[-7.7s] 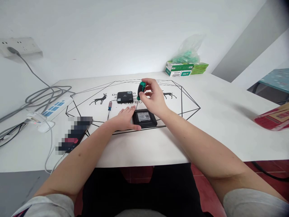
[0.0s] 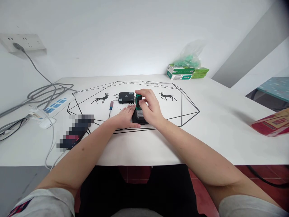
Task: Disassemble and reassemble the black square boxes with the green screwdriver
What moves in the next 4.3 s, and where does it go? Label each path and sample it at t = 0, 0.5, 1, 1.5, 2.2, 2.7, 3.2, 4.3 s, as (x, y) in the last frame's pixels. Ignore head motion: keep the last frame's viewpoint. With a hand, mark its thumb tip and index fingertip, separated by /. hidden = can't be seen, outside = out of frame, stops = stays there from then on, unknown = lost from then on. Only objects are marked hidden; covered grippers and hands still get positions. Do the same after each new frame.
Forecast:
green-handled screwdriver: (139, 102) (138, 99) (140, 99) (147, 94) (161, 96) (161, 100) (162, 106) (162, 106)
small red and blue screwdriver: (111, 107) (111, 107) (111, 107) (111, 107) (112, 103) (112, 100) (117, 96) (125, 96)
right hand: (142, 101)/(134, 94) (136, 103)/(136, 93) (138, 101)/(140, 91) (145, 94)/(150, 84) (158, 100)/(158, 95) (146, 111)/(144, 103) (136, 125)/(132, 109) (134, 125)/(132, 108)

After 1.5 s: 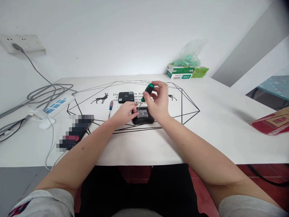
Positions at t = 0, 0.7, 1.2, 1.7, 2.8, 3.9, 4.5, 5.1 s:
green-handled screwdriver: (147, 93) (161, 96) (161, 99) (162, 105) stops
small red and blue screwdriver: (111, 107) (112, 103) (112, 100) (117, 95) (125, 96) (117, 102) (110, 101) (110, 107)
black box cover with label: (143, 115) (143, 115) (142, 115) (137, 115) (136, 115) (137, 116) (137, 114) (138, 114)
black square box shell: (143, 117) (143, 117) (142, 117) (136, 117) (136, 117) (136, 118) (136, 117) (138, 116)
left hand: (139, 114)/(136, 114) (118, 105)/(115, 102) (114, 100)/(113, 104) (120, 92)/(115, 93) (129, 100)/(125, 88) (123, 102)/(115, 96) (115, 106)/(112, 101) (135, 124)/(134, 102)
right hand: (145, 94)/(150, 83) (158, 100)/(158, 94) (146, 111)/(145, 102) (136, 125)/(132, 108) (135, 125)/(132, 108) (140, 125)/(131, 110) (136, 124)/(131, 108) (137, 123)/(131, 110)

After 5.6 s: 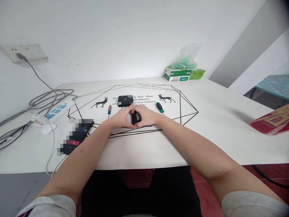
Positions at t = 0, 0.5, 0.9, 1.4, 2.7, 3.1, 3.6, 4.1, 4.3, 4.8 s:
black box cover with label: (137, 117) (137, 117) (143, 106) (141, 127) (139, 132) stops
black square box shell: (137, 119) (136, 119) (142, 120) (135, 117) (138, 120) (138, 118) (138, 118) (136, 114) (134, 113) (134, 113)
green circuit board: hidden hidden (137, 117) (137, 117) (137, 119) (139, 116) (139, 108) (152, 107) (152, 109) (151, 112)
left hand: (136, 129)/(134, 104) (136, 129)/(134, 104) (136, 127)/(138, 111) (134, 125)/(134, 111) (133, 120)/(133, 114) (131, 112)/(133, 108) (127, 107)/(130, 104) (133, 121)/(128, 118) (132, 120)/(123, 119) (132, 119)/(124, 117)
right hand: (136, 126)/(133, 115) (137, 125)/(133, 114) (139, 109)/(133, 102) (147, 127)/(144, 118) (133, 116)/(132, 116) (133, 111)/(132, 111) (141, 103)/(144, 107) (153, 100)/(152, 98) (153, 102)/(152, 101) (155, 106)/(151, 103)

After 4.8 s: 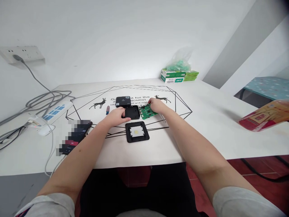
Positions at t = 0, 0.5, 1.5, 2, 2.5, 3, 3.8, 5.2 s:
green-handled screwdriver: hidden hidden (148, 99) (132, 109) (130, 114) (130, 110) stops
left hand: (130, 119)/(122, 118) (130, 118)/(127, 115) (134, 138)/(129, 129) (133, 137)/(136, 116) (133, 136)/(134, 118) (133, 137)/(134, 116) (134, 136)/(134, 118) (131, 130)/(131, 114)
right hand: (152, 106)/(148, 104) (151, 107)/(150, 105) (146, 97)/(145, 89) (129, 111)/(125, 101) (128, 110)/(126, 101) (128, 110)/(127, 100) (130, 103)/(125, 104) (130, 107)/(128, 103)

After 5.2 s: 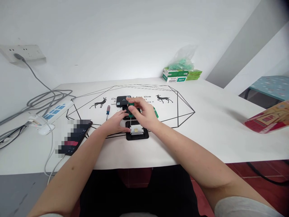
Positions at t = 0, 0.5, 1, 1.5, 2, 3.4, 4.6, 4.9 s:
green-handled screwdriver: (131, 111) (131, 110) (131, 109) (130, 110) (133, 107) (138, 101) (131, 112) (131, 112)
right hand: (130, 107)/(128, 103) (134, 105)/(126, 101) (128, 109)/(129, 101) (137, 107)/(127, 102) (130, 109)/(133, 99) (134, 103)/(137, 93) (127, 114)/(123, 103) (126, 114)/(122, 104)

